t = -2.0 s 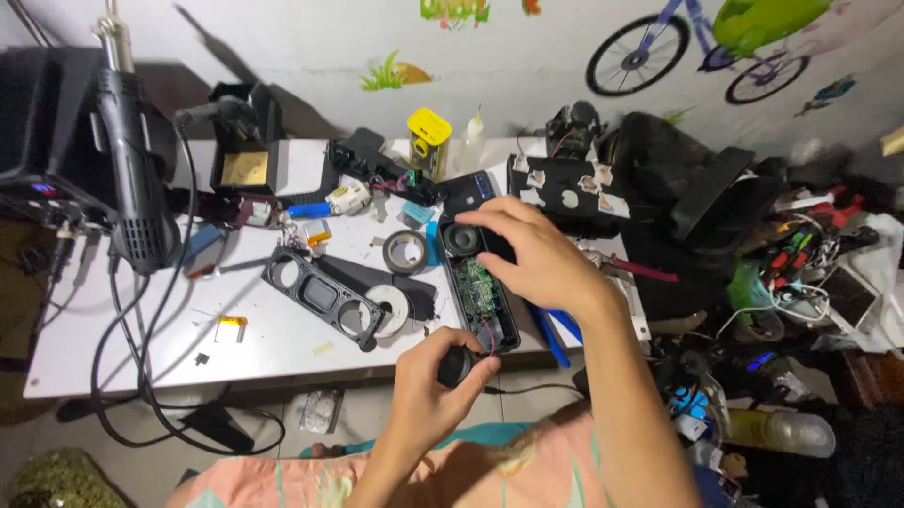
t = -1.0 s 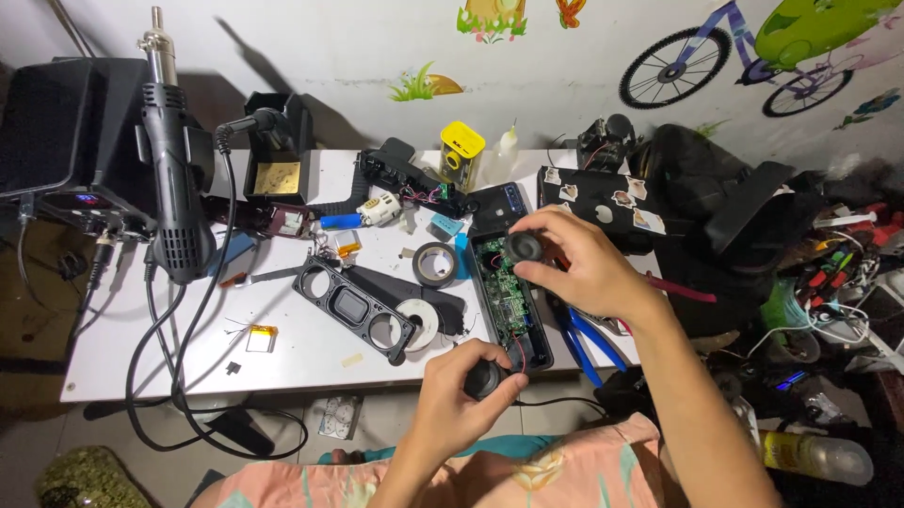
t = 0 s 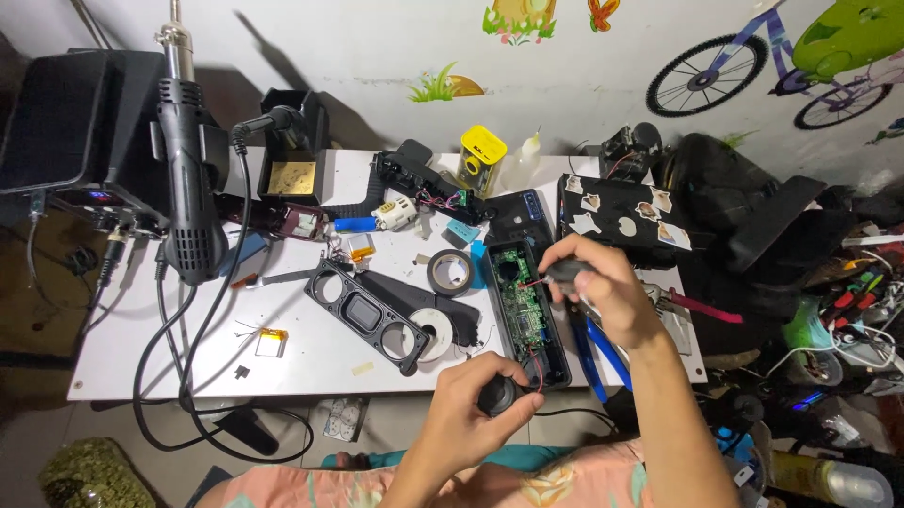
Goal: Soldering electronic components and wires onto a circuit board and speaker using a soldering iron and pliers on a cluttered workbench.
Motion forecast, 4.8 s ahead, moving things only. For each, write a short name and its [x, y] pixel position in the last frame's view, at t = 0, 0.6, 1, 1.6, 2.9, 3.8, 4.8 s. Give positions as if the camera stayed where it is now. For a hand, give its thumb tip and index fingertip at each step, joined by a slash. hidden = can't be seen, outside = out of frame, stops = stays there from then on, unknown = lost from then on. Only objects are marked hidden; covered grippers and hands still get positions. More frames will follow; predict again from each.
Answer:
round black speaker driver: [569, 271] [572, 273] [562, 270] [555, 282] [540, 297] [536, 297] [551, 291]
left hand: [540, 394]/[525, 388] [540, 394]/[522, 386] [534, 391]/[512, 391] [530, 390]/[517, 394] [524, 395]/[507, 387] [521, 391]/[502, 383] [538, 400]/[522, 401]
right hand: [577, 280]/[544, 275] [537, 285]/[549, 270] [529, 283]/[534, 276] [523, 273]/[530, 281] [517, 283]/[526, 291] [516, 281]/[523, 290] [521, 276]/[513, 276]

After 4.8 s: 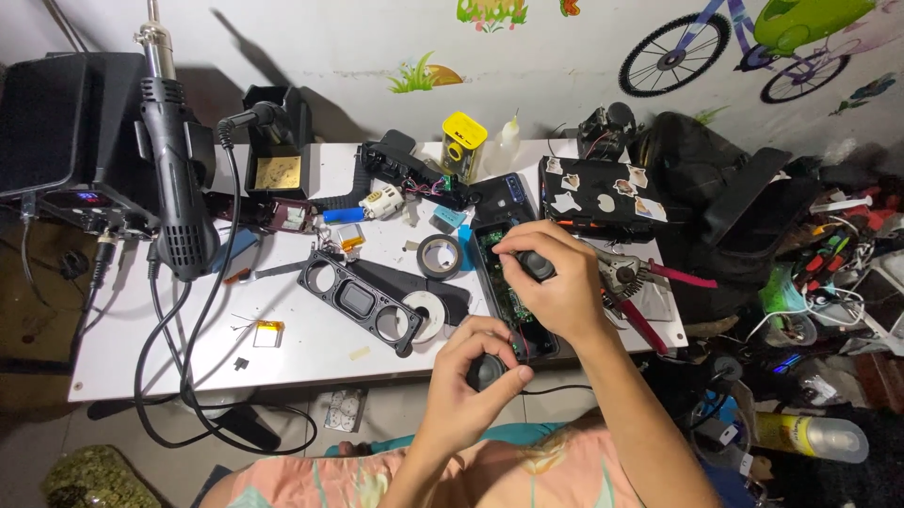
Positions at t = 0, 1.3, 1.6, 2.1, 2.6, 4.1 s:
left hand: [528, 367]/[514, 370] [524, 368]/[515, 351] [522, 365]/[524, 351] [542, 374]/[524, 354] [549, 384]/[516, 385] [519, 349]/[501, 378]
right hand: [507, 251]/[499, 252] [510, 248]/[503, 243] [516, 251]/[503, 235] [503, 249]/[502, 247] [488, 259]/[514, 275] [512, 288]/[513, 261]

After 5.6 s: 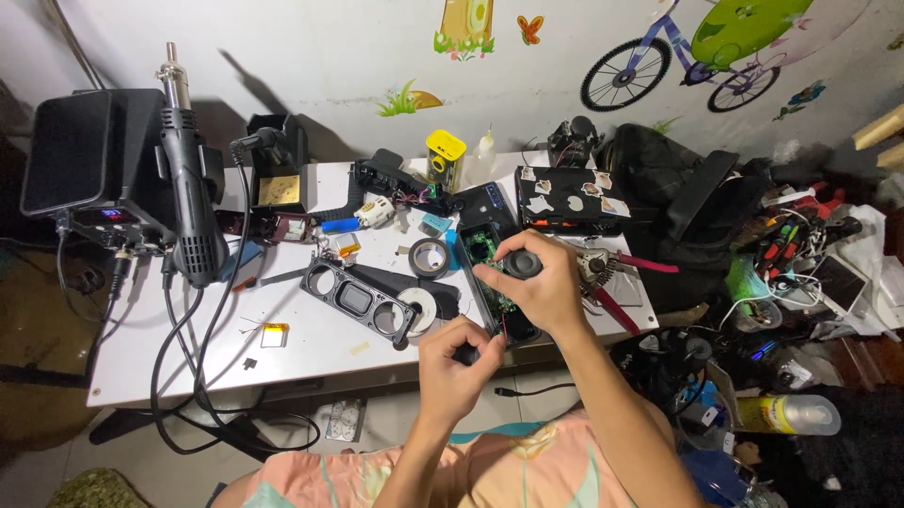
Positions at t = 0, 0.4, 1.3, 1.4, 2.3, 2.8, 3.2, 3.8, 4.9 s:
round black speaker driver: [523, 264] [518, 261] [505, 271] stops
left hand: [502, 334]/[484, 362] [504, 334]/[486, 363] [511, 341]/[492, 357] [511, 339]/[487, 355] [504, 337]/[486, 346] [510, 344]/[491, 344] [512, 343]/[494, 341] [521, 350]/[499, 356] [506, 343]/[493, 355]
right hand: [477, 267]/[499, 264] [484, 249]/[496, 261] stops

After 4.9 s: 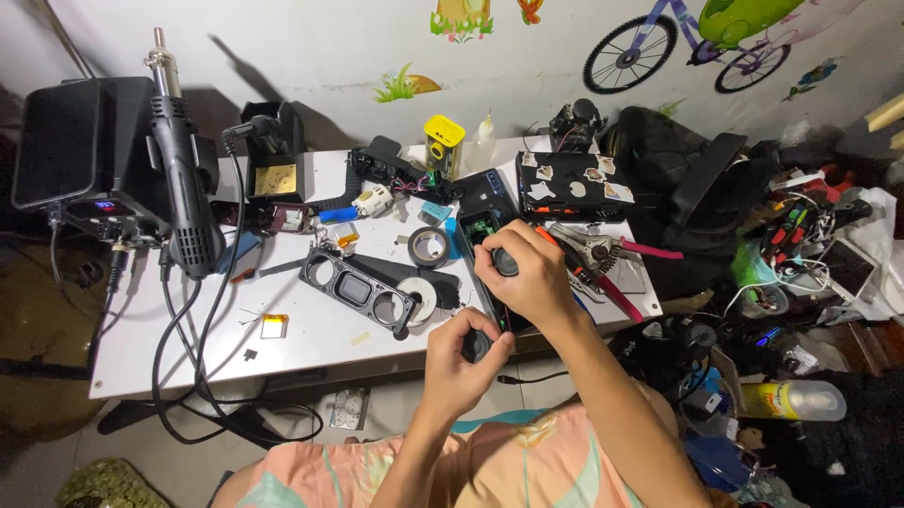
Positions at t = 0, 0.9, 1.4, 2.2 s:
round black speaker driver: [504, 261] [510, 259] [525, 254] [534, 279]
left hand: [507, 331]/[494, 344] [513, 332]/[499, 340] [498, 353]/[479, 312] [488, 348]/[474, 313]
right hand: [484, 243]/[489, 252] [487, 242]/[491, 254] [500, 244]/[496, 240] [510, 272]/[515, 226]

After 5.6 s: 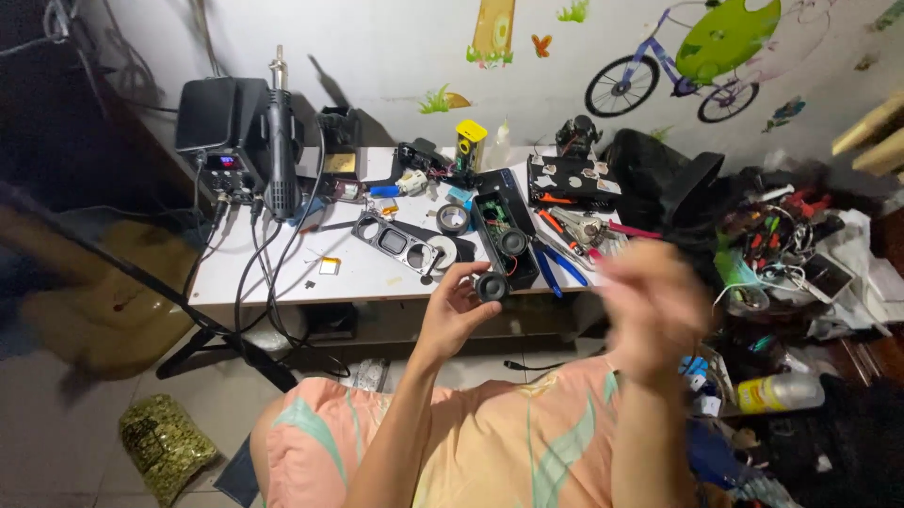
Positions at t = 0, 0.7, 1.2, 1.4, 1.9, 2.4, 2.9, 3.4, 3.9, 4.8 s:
round black speaker driver: [490, 286] [494, 282] [498, 280] [502, 279] [486, 273] [478, 274] [477, 274] [478, 276] [480, 276] [484, 284]
round black speaker driver: [513, 243] [513, 243] [513, 243] [513, 243] [513, 243] [517, 244] [525, 238] [530, 237] [541, 234] [539, 234]
blue-handled cutting pliers: [554, 262] [554, 262] [554, 262] [554, 262] [554, 262] [554, 262] [554, 262] [554, 262] [554, 262] [568, 248]
left hand: [501, 306]/[489, 268] [506, 301]/[485, 266] [506, 297]/[490, 266] [497, 289]/[493, 267] [477, 283]/[478, 260] [470, 282]/[470, 259] [469, 284]/[468, 260] stops
right hand: [627, 291]/[623, 289] [508, 281]/[498, 270] [508, 285]/[501, 268] [514, 281]/[503, 268] [535, 246]/[531, 236] [529, 237]/[531, 237] [535, 230]/[533, 234] [538, 226]/[533, 227] [550, 221]/[540, 218] [551, 276]/[560, 246]

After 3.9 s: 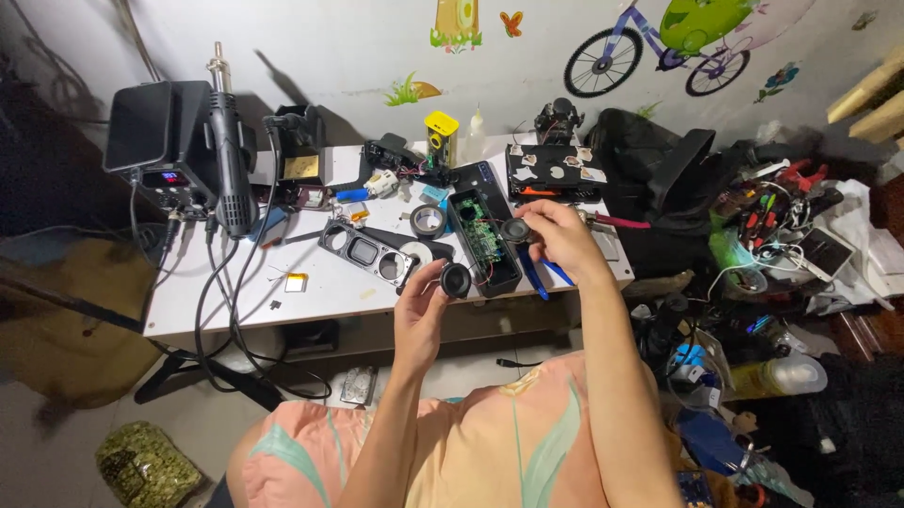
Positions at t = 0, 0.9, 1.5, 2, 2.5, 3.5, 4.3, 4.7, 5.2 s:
round black speaker driver: [455, 279] [458, 288] [468, 292] [473, 297] [473, 293] [470, 279] [466, 280] [463, 275] [469, 279]
blue-handled cutting pliers: [538, 270] [534, 258] [510, 241] [495, 239] [490, 205] [484, 192] [478, 195] [477, 190] [487, 197]
left hand: [444, 288]/[440, 261] [446, 295]/[444, 267] [461, 303]/[460, 266] [457, 289]/[462, 290] [458, 285]/[462, 293] [478, 284]/[485, 267] [476, 283]/[477, 269] [473, 274]/[476, 266] [487, 297]/[475, 257]
right hand: [526, 216]/[516, 212] [530, 273]/[538, 240] [541, 279]/[545, 281] [523, 308]/[541, 312] [508, 286]/[530, 286] [506, 272]/[529, 274] [498, 275]/[525, 279] [492, 274]/[521, 275] [503, 272]/[523, 278]

